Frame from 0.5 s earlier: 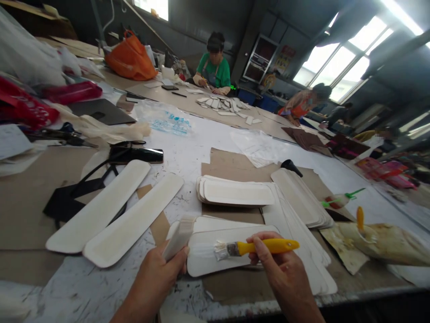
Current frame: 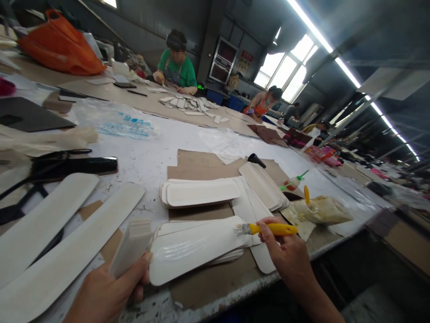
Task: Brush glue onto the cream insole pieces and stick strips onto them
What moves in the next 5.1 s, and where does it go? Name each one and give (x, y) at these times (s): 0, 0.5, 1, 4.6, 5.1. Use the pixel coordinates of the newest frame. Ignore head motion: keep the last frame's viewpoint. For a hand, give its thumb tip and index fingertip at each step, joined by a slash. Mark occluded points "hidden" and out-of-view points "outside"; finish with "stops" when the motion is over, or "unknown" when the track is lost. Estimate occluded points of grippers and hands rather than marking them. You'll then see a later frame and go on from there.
yellow-handled glue brush: (265, 230) (275, 227) (247, 233) (247, 219) (254, 215)
bundle of pale strips: (131, 249) (140, 245) (135, 253) hidden hidden
cream insole piece: (198, 249) (198, 249) (198, 249) (193, 251) (189, 251)
left hand: (153, 252)/(142, 285) (155, 251)/(146, 282) (161, 261)/(151, 259) unknown
right hand: (259, 225)/(258, 226) (270, 222)/(267, 223) (239, 224)/(233, 240) (243, 225)/(247, 229) (249, 214)/(251, 219)

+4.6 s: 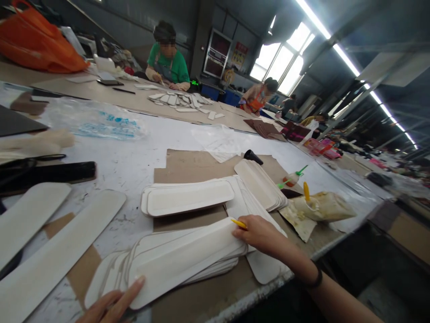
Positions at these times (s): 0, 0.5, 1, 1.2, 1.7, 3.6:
yellow-handled glue brush: (241, 224) (249, 218) (256, 220) (261, 228) (259, 252) (261, 197)
bundle of pale strips: hidden hidden (72, 314) (18, 320) outside (109, 253)
cream insole piece: (185, 260) (183, 260) (196, 245) (195, 244) (178, 281) (195, 193)
right hand: (236, 231)/(240, 236) (243, 219)/(246, 223) (238, 213)/(244, 219) (242, 215)/(246, 221) (235, 240)/(240, 249) (244, 181)/(244, 194)

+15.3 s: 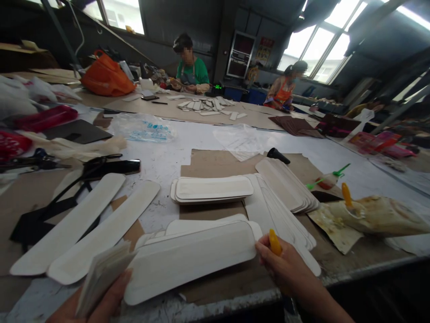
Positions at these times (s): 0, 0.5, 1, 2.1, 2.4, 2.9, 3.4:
yellow-handled glue brush: (277, 252) (271, 210) (266, 182) (209, 259) (260, 232) (238, 265) (201, 274)
bundle of pale strips: hidden (126, 208) hidden (147, 264) (140, 261) stops
cream insole piece: (214, 188) (206, 191) (214, 192) (204, 191) stops
cream insole piece: (191, 261) (194, 247) hidden (208, 257) (201, 256) (203, 255) (204, 253)
right hand: (254, 241)/(261, 254) (249, 182)/(260, 192) (252, 181)/(256, 191) (207, 243)/(213, 252) (252, 223)/(256, 229) (232, 259)/(226, 254) (194, 272)/(190, 275)

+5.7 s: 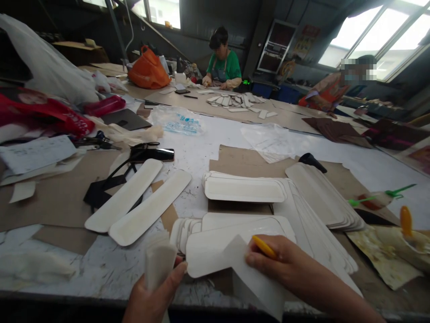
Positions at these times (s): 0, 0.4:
yellow-handled glue brush: (263, 247) (213, 237)
bundle of pale strips: (159, 263) (172, 248)
single pale strip: (255, 276) (228, 261)
left hand: (186, 257)/(179, 261) (193, 249)/(181, 269)
right hand: (247, 253)/(262, 269) (210, 249)/(221, 252)

